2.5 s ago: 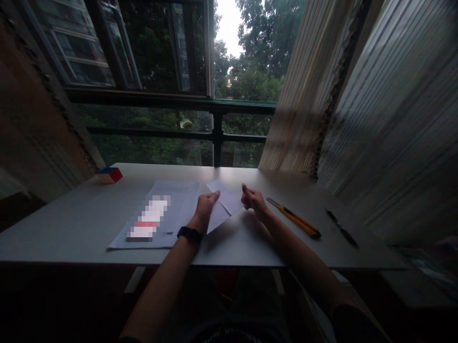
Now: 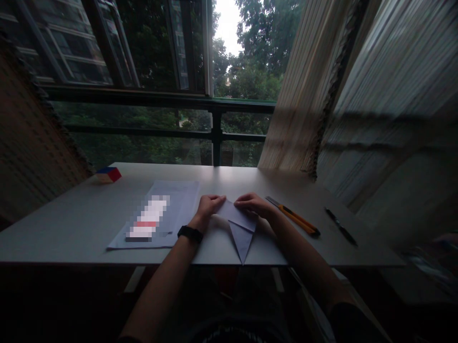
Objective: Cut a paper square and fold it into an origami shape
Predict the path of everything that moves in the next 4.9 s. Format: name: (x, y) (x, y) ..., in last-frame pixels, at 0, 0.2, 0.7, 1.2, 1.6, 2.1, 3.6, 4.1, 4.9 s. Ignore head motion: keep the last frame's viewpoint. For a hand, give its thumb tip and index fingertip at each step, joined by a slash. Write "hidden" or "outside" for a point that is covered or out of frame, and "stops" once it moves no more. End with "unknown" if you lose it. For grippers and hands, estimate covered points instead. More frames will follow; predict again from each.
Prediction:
folded white paper: (240, 225) (238, 223) (234, 215) (234, 208) (241, 217) (249, 209) (246, 226) (242, 219) (242, 219)
left hand: (228, 198)/(226, 203) (226, 196)/(223, 200) (217, 192)/(215, 196) (219, 190)/(217, 192) (235, 208)/(234, 212) (235, 210)/(235, 213) (235, 205)/(234, 206) (229, 201)/(226, 202) (235, 210)/(235, 213)
right hand: (236, 206)/(236, 209) (237, 205)/(237, 208) (250, 203)/(248, 206) (243, 195)/(242, 198) (244, 201)/(245, 203) (250, 196)/(254, 200) (241, 208)/(241, 210) (255, 205)/(253, 208) (244, 206)/(244, 207)

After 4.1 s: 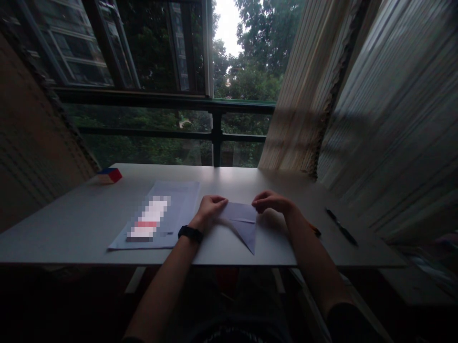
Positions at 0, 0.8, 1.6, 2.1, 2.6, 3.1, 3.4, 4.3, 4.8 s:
folded white paper: (243, 219) (242, 220) (257, 201) (237, 219) (238, 220) (247, 210) (249, 206) (242, 221) (246, 227)
left hand: (229, 201)/(227, 202) (236, 210)/(235, 213) (231, 202)/(230, 204) (234, 206)/(233, 208) (234, 208)/(234, 209) (233, 206)/(233, 208) (230, 202)/(229, 204) (235, 209)/(234, 211) (235, 212)/(235, 214)
right hand: (255, 205)/(253, 208) (244, 207)/(245, 207) (262, 190)/(261, 191) (239, 201)/(239, 201) (239, 204)/(239, 204) (249, 196)/(249, 197) (253, 192)/(253, 193) (241, 207)/(240, 206) (252, 211)/(251, 212)

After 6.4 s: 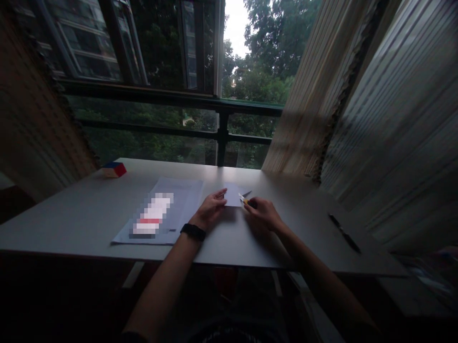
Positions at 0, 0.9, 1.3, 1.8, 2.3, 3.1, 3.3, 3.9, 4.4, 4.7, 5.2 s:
folded white paper: (232, 197) (240, 229) (238, 223) (236, 215) (235, 216) stops
yellow utility knife: (250, 207) (256, 216) (258, 222) (263, 224) (261, 225) (261, 226) (262, 227) (262, 225) (261, 225) (261, 226) (264, 230)
left hand: (228, 202)/(229, 189) (242, 217)/(246, 208) (238, 211)/(236, 207) (229, 205)/(225, 204) (227, 206)/(224, 205) (245, 219)/(247, 208) unknown
right hand: (247, 206)/(249, 206) (254, 218)/(251, 213) (258, 227)/(253, 222) (261, 228)/(256, 223) (262, 228)/(258, 223) (259, 230)/(255, 225) (258, 229)/(254, 225) (257, 228)/(253, 223) (256, 228)/(252, 223) (256, 229)/(252, 224) (258, 231)/(254, 229)

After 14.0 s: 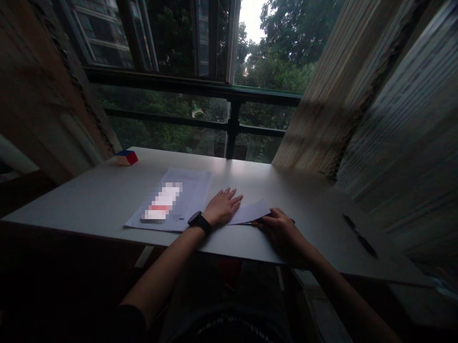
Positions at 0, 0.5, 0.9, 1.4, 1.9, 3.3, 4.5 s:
yellow utility knife: (262, 224) (255, 224) (254, 224) (256, 225) (256, 226) (315, 200) (330, 219)
right hand: (260, 225)/(258, 225) (252, 228)/(246, 223) (249, 227)/(243, 223) (254, 227)/(246, 224) (254, 228)/(245, 224) (310, 197)/(315, 202) (256, 204)/(254, 194)

